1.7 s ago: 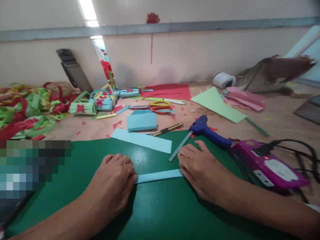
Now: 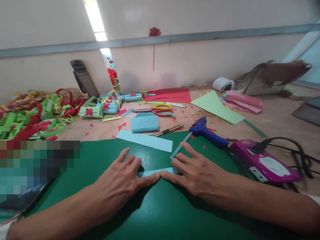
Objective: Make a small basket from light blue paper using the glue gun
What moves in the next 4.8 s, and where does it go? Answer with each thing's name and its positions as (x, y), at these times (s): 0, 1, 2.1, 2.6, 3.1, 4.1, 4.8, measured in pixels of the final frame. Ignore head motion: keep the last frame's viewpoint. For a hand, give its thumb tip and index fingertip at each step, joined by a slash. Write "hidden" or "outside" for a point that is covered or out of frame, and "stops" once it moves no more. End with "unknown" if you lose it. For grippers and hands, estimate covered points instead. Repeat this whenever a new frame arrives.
narrow folded light blue paper strip: (159, 171) (163, 172) (159, 175) (166, 177) stops
left hand: (140, 179)/(163, 172) (141, 175)/(162, 175) (135, 179)/(135, 188) (144, 178)/(145, 186) (133, 178)/(131, 186) (133, 173)/(131, 184) (135, 173)/(132, 182)
right hand: (176, 178)/(160, 171) (194, 178)/(177, 169) (184, 166)/(174, 166) (162, 177)/(165, 184) (163, 172)/(166, 183) (164, 169)/(168, 176) (164, 169)/(169, 176)

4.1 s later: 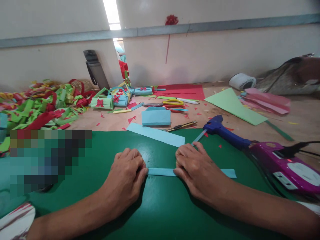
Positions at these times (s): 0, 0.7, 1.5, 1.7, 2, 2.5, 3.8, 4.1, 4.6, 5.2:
narrow folded light blue paper strip: (179, 173) (181, 172) (179, 172) (179, 173) (180, 172) (178, 172) (170, 148) (175, 146) (177, 159) (162, 143)
left hand: (145, 166)/(143, 176) (146, 166)/(143, 175) (153, 173)/(179, 173) (153, 173)/(173, 171) (137, 180)/(149, 171) (165, 177)/(161, 179) (136, 146)/(145, 151) (141, 145)/(147, 149) (166, 159)/(167, 169) (131, 139)/(137, 148)
right hand: (177, 166)/(180, 172) (176, 165)/(181, 173) (181, 167)/(171, 163) (180, 166)/(172, 164) (181, 167)/(172, 164) (178, 164)/(172, 164) (208, 145)/(196, 153) (198, 148)/(193, 141) (188, 160)/(180, 159) (206, 148)/(195, 153)

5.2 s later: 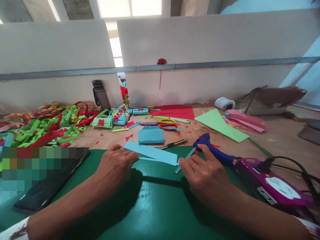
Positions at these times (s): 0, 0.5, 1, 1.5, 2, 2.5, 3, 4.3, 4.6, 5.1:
narrow folded light blue paper strip: (154, 160) (166, 176) (120, 147) (124, 145) (122, 152) stops
wide light blue paper strip: (150, 152) (150, 152) (150, 152) (151, 152) (158, 170) (156, 185) (154, 189) (157, 186) stops
left hand: (127, 156)/(132, 165) (158, 181)/(163, 173) (114, 138)/(115, 143) (118, 145)/(120, 148) (159, 185)/(152, 161) (157, 188)/(159, 191) (151, 190)/(149, 203) (144, 185)/(141, 192) (143, 182)/(139, 192) (143, 185)/(141, 193)
right hand: (190, 163)/(183, 169) (176, 176)/(170, 172) (184, 157)/(181, 163) (171, 162)/(171, 168) (181, 181)/(178, 179) (181, 187)/(183, 194) (182, 192)/(187, 201) (180, 180)/(187, 190) stops

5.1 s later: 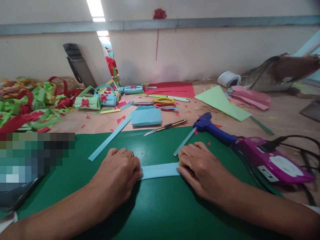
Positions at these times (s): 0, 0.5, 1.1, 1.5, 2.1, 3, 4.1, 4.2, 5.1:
left hand: (139, 170)/(137, 178) (138, 170)/(136, 178) (138, 169)/(135, 178) (138, 169)/(135, 178) (139, 168)/(138, 173) (137, 181)/(155, 176) (145, 174)/(157, 172) (143, 172)/(156, 170) (149, 173)/(148, 180)
right hand: (179, 164)/(186, 174) (182, 165)/(185, 173) (182, 166)/(186, 175) (182, 165)/(187, 175) (184, 164)/(178, 169) (195, 180)/(177, 173) (179, 169)/(183, 173) (179, 169)/(185, 174) (171, 173)/(170, 178)

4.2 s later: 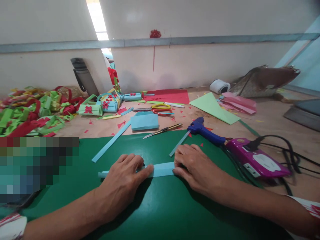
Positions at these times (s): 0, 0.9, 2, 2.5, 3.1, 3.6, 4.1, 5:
left hand: (142, 170)/(154, 169) (147, 172)/(146, 178) (125, 172)/(119, 183) (125, 173)/(120, 183) (126, 173)/(121, 182) (125, 173)/(121, 182) (125, 174)/(125, 176) (132, 174)/(163, 173)
right hand: (175, 168)/(179, 172) (167, 171)/(166, 176) (167, 166)/(174, 176) (167, 166)/(172, 175) (168, 167)/(173, 176) (167, 167)/(172, 175) (168, 167)/(169, 170) (169, 169)/(168, 168)

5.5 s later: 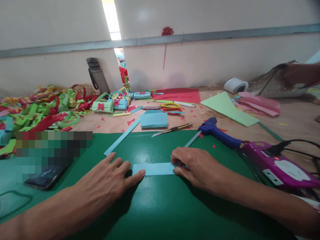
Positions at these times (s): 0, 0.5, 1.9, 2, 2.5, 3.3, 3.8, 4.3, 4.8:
wide light blue paper strip: (163, 169) (164, 169) (172, 168) (171, 169) (172, 169) (172, 171) (162, 168) stops
right hand: (177, 168)/(177, 167) (178, 169)/(175, 167) (214, 182)/(206, 178) (213, 183)/(205, 179) (215, 183)/(205, 177) (212, 178)/(205, 180) (192, 170)/(195, 178) (195, 165)/(200, 174) (191, 169)/(192, 173)

